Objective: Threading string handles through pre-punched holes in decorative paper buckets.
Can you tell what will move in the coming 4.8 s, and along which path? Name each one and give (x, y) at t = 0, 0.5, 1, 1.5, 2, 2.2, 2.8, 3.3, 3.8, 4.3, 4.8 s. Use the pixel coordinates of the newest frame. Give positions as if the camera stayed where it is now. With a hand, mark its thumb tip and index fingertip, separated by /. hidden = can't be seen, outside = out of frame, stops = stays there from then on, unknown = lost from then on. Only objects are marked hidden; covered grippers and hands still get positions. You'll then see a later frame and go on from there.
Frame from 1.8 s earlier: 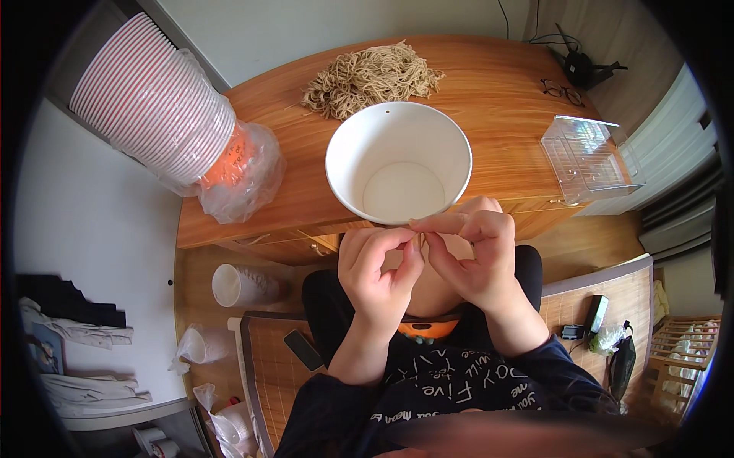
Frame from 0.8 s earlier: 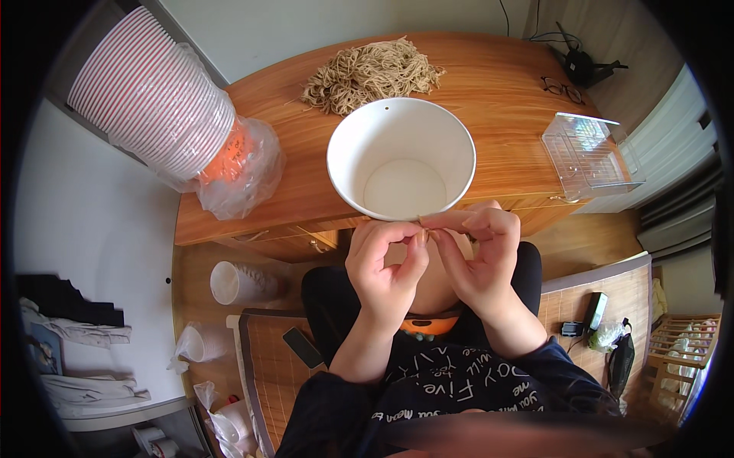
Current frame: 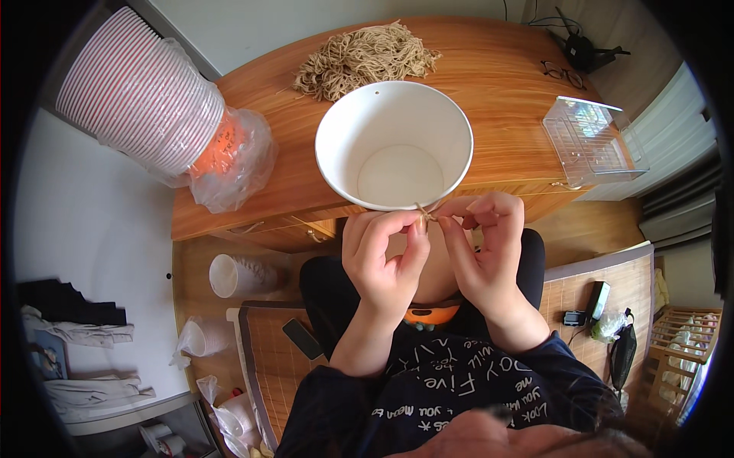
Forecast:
orange decorated paper bucket: (395, 148) (396, 148) (397, 149) (397, 148) (396, 149) (396, 149) (397, 152) (398, 154) (409, 152) (427, 148) (425, 153)
piece of tan twine: (427, 218) (429, 225) (432, 220) (434, 224) (432, 220) (433, 218) (436, 226) (439, 233) (444, 241) (441, 244) (448, 241)
left hand: (417, 222)/(414, 216) (419, 225)/(416, 218) (416, 222)/(416, 219) (421, 222)/(421, 216) (419, 226)/(419, 218) (419, 226)/(421, 218) (417, 232)/(418, 220) (423, 229)/(438, 227) (418, 222)/(442, 223) (419, 218)/(436, 229) (421, 224)/(444, 222)
right hand: (443, 223)/(471, 209) (441, 223)/(472, 209) (438, 227)/(463, 208) (446, 224)/(459, 209) (445, 230)/(467, 211) (439, 230)/(466, 210) (446, 231)/(464, 207) (450, 241)/(458, 216) (451, 248)/(473, 226) (453, 251)/(487, 237) (461, 248)/(483, 237)

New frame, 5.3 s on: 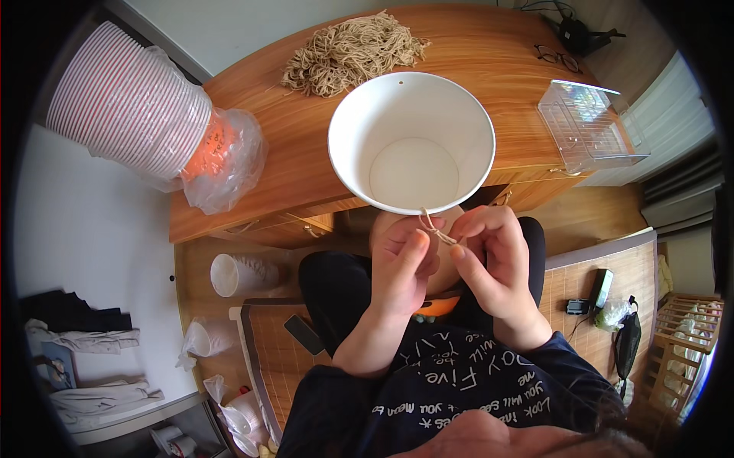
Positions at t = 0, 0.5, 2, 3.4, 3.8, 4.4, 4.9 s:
orange decorated paper bucket: (412, 144) (417, 151) (432, 222) (394, 436) (470, 373) (477, 356) (464, 303)
piece of tan twine: (439, 234) (441, 241) (480, 369) (477, 383) (616, 263) (605, 258) (578, 223)
left hand: (421, 232)/(435, 224) (441, 240)/(422, 248) (376, 298)/(373, 229) outside/(210, 396) (388, 430)/(440, 357) (398, 378)/(477, 383) (404, 325)/(464, 318)
right hand: (455, 252)/(467, 232) (446, 272)/(461, 253) (498, 370)/(502, 371) (562, 422)/(547, 410) (639, 319)/(621, 360) (621, 308)/(622, 330) (603, 275)/(606, 264)

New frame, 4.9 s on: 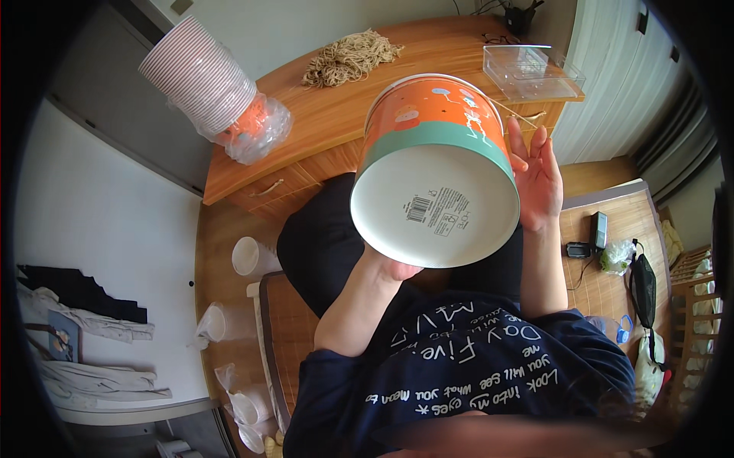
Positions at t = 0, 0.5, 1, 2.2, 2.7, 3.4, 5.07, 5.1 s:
orange decorated paper bucket: (435, 169) (425, 166) (425, 156) (387, 82) (377, 71) stops
piece of tan twine: (512, 112) (497, 117) (503, 118) (381, 45) (389, 53) (401, 64) (418, 79) (418, 79)
left hand: (388, 178)/(433, 168) (384, 178)/(431, 167) (343, 175)/(400, 153) (364, 149)/(373, 146) (395, 128)/(412, 121) (421, 125)/(409, 112) (414, 131)/(414, 136) (412, 131)/(412, 135)
right hand: (548, 141)/(537, 121) (525, 137)/(513, 133) (522, 129)/(500, 140) (409, 98)/(404, 106) (347, 8)/(337, 17) (469, 141)/(455, 133) (427, 164)/(420, 152) (425, 165)/(418, 153)

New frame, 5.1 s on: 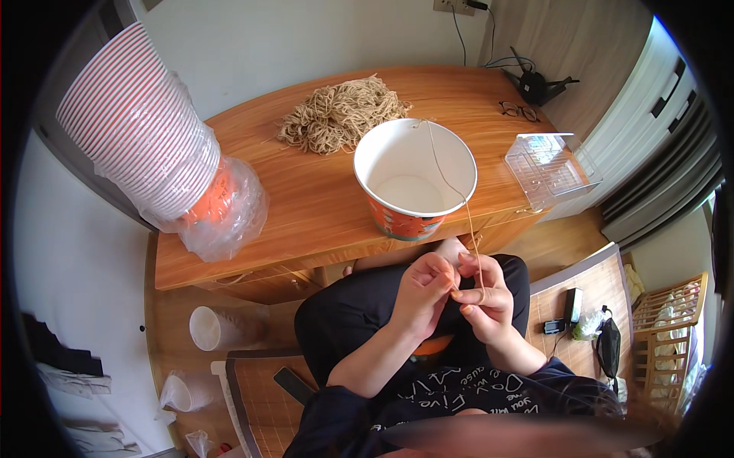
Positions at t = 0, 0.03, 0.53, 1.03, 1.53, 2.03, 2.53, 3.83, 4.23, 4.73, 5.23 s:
piece of tan twine: (464, 200) (466, 202) (460, 205) (461, 203) (458, 199) (461, 199) (452, 188) (463, 214) (462, 218) (445, 187) (452, 194)
left hand: (449, 275)/(444, 274) (447, 276)/(442, 274) (433, 264)/(422, 254) (430, 259)/(406, 228) (442, 276)/(426, 288) (441, 272)/(449, 262) (433, 249)/(427, 243) (421, 226)/(413, 228) (422, 225)/(414, 224) (410, 239)/(420, 235) (408, 235)/(418, 235)
right hand: (455, 310)/(450, 298) (453, 311)/(447, 299) (471, 294)/(491, 262) (453, 279)/(492, 268) (450, 277)/(467, 278) (462, 274)/(463, 270) (441, 248)/(435, 226) (436, 199)/(423, 190) (430, 212)/(414, 207) (440, 249)/(434, 239) (430, 254)/(435, 241)

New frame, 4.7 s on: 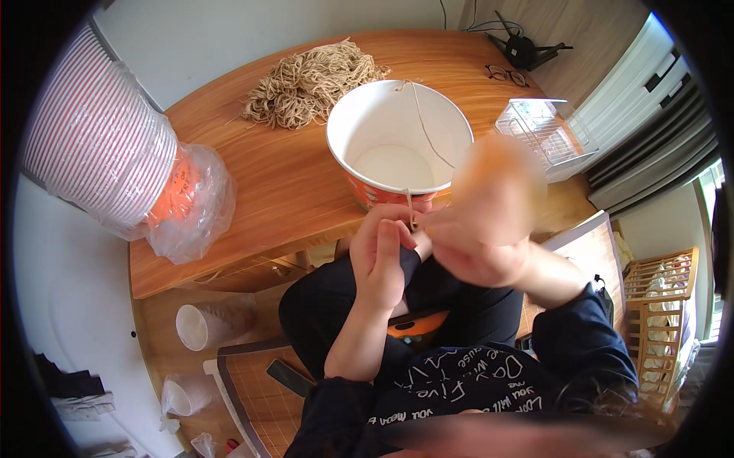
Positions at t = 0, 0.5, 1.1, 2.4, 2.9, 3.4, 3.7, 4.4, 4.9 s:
piece of tan twine: (439, 158) (446, 165) (444, 169) (442, 172) (443, 173) (440, 170) (432, 161) stops
left hand: (401, 220)/(411, 214) (398, 216)/(410, 215) (408, 221)/(410, 212) (411, 228)/(401, 215) (414, 232)/(404, 223) (398, 227)/(390, 222) (395, 225)/(386, 221) (395, 218)/(389, 210) (399, 225)/(392, 216)
right hand: (437, 231)/(432, 223) (423, 234)/(429, 221) (426, 247)/(437, 230) (426, 229)/(441, 222) (428, 231)/(453, 220) (416, 226)/(430, 221) (409, 218)/(421, 218) (425, 220)/(435, 212) (419, 227)/(420, 219)

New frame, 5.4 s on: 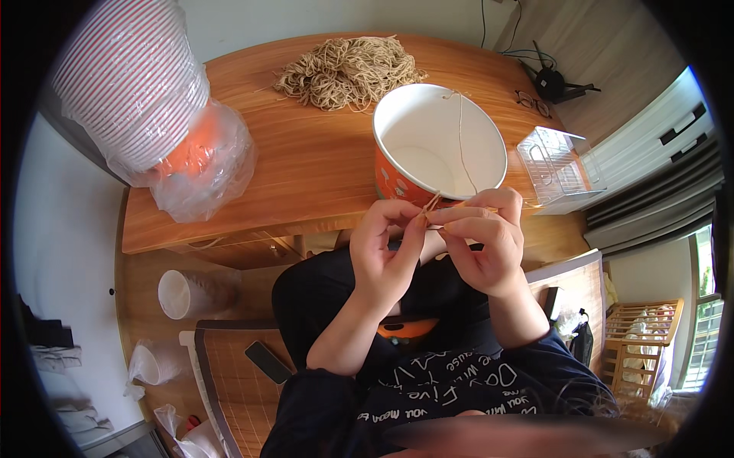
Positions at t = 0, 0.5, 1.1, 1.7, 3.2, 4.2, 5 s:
right hand: (444, 229)/(448, 222) (439, 228)/(450, 219) (441, 222)/(445, 203) (446, 217)/(481, 213) (439, 223)/(446, 206) (441, 225)/(442, 210) (443, 226)/(453, 211)

